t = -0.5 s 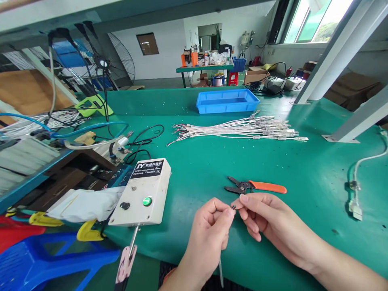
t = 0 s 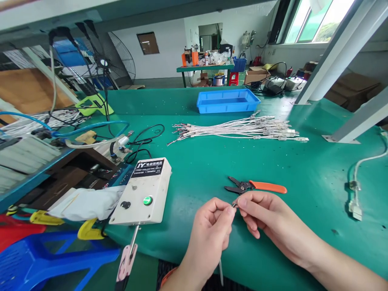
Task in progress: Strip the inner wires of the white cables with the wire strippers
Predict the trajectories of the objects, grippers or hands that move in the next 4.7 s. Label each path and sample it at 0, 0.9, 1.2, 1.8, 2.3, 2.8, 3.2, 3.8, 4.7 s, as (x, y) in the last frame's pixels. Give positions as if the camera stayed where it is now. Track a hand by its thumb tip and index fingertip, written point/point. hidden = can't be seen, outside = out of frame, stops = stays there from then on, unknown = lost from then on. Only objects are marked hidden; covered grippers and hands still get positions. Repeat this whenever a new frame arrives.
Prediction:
white cable: (221, 267) (226, 248) (224, 248) (224, 248) (224, 252) (211, 260) (202, 266) (197, 269) (196, 257)
orange-handled wire strippers: (251, 187) (251, 187) (251, 187) (251, 187) (251, 187) (251, 187) (251, 187) (253, 190) (246, 206)
left hand: (233, 204)/(230, 218) (235, 209)/(235, 222) (234, 209)/(233, 222) (235, 211)/(234, 225) (238, 214)/(234, 226) (228, 208)/(225, 218) (217, 217)/(212, 220) (214, 224)/(209, 225) (208, 197)/(204, 207)
right hand: (238, 198)/(239, 215) (233, 205)/(236, 218) (234, 206)/(236, 219) (232, 211)/(234, 220) (232, 212)/(235, 219) (238, 201)/(240, 207) (257, 217)/(256, 183) (255, 215)/(257, 181) (240, 206)/(241, 218)

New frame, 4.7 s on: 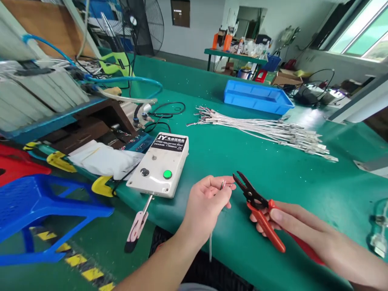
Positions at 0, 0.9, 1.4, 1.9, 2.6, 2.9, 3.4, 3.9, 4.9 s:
white cable: (211, 241) (212, 243) (212, 244) (212, 245) (211, 246) (211, 246) (211, 248) (211, 247) (214, 233)
orange-handled wire strippers: (262, 207) (261, 218) (260, 219) stops
left hand: (231, 187)/(224, 196) (237, 189)/(231, 198) (237, 191)/(229, 198) (236, 190)/(230, 199) (235, 191)/(229, 198) (235, 190)/(229, 199) (236, 191)/(230, 199) (236, 191)/(229, 200) (238, 195)/(232, 200)
right hand: (270, 206)/(258, 217) (264, 218)/(250, 221) unknown

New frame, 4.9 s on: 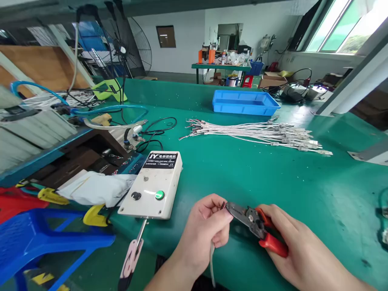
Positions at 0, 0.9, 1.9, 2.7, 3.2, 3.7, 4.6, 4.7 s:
white cable: (212, 255) (211, 253) (212, 251) (260, 217) (256, 259) (259, 265) (264, 266) (265, 275)
orange-handled wire strippers: (259, 226) (256, 229) (280, 191) (271, 189) stops
left hand: (232, 208)/(228, 214) (229, 206)/(214, 211) (232, 206)/(220, 213) (258, 215)/(254, 194) (263, 217)/(264, 228) (269, 222)/(265, 238) (271, 224)/(264, 241) (277, 225)/(264, 230)
right hand: (270, 231)/(254, 213) (250, 244)/(245, 233) (273, 204)/(270, 191) (271, 219)/(268, 238) (274, 214)/(267, 223) (276, 217)/(270, 227) (281, 215)/(278, 231) (283, 207)/(276, 217)

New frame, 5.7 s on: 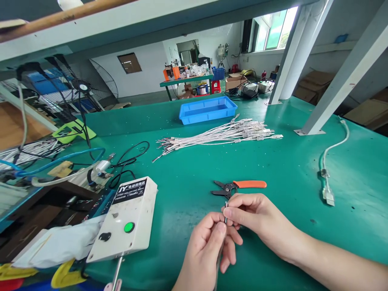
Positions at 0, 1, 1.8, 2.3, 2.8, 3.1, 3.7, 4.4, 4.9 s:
white cable: (219, 259) (218, 250) (219, 246) (220, 246) (220, 244) (221, 248) (220, 263) (222, 264) (221, 268)
left hand: (225, 219)/(233, 231) (219, 216)/(227, 225) (220, 217)/(229, 228) (220, 218)/(228, 228) (220, 217)/(230, 227) (222, 218)/(232, 228) (229, 222)/(227, 230) (229, 223)/(227, 232) (229, 222)/(226, 235)
right hand: (225, 212)/(230, 225) (224, 213)/(226, 220) (223, 218)/(225, 220) (223, 216)/(225, 219) (225, 211)/(227, 218) (225, 210)/(228, 219) (225, 218)/(227, 226) (226, 209)/(228, 218) (225, 210)/(229, 220)

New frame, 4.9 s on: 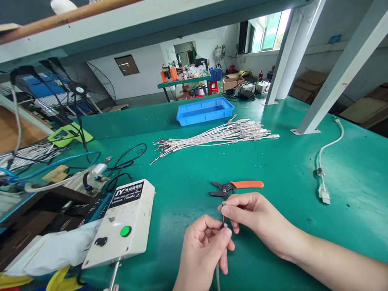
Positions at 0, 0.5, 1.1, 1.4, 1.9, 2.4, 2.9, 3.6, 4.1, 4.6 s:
white cable: (218, 271) (218, 272) (213, 268) (214, 268) (213, 275) (212, 276) (212, 271) (218, 263) (217, 257) (215, 249)
left hand: (226, 224)/(224, 237) (225, 226)/(223, 237) (220, 223)/(225, 235) (220, 222)/(223, 244) (219, 225)/(216, 246) (219, 225)/(217, 248) (218, 223)/(219, 245) (223, 225)/(232, 237) (219, 222)/(222, 232) (212, 217)/(220, 231)
right hand: (221, 212)/(225, 222) (222, 215)/(225, 218) (221, 222)/(224, 225) (220, 217)/(229, 233) (224, 200)/(222, 225) (225, 201)/(223, 226) (221, 214)/(222, 225) (221, 221)/(226, 222) (221, 215)/(224, 225) (219, 224)/(223, 222)

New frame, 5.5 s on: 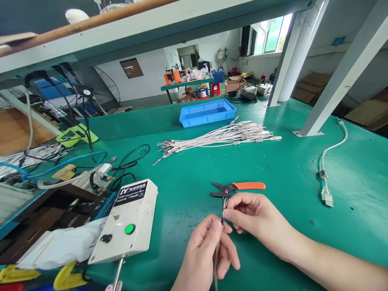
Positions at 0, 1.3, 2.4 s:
right hand: (221, 220)/(227, 217) (223, 221)/(227, 219) (227, 204)/(232, 215)

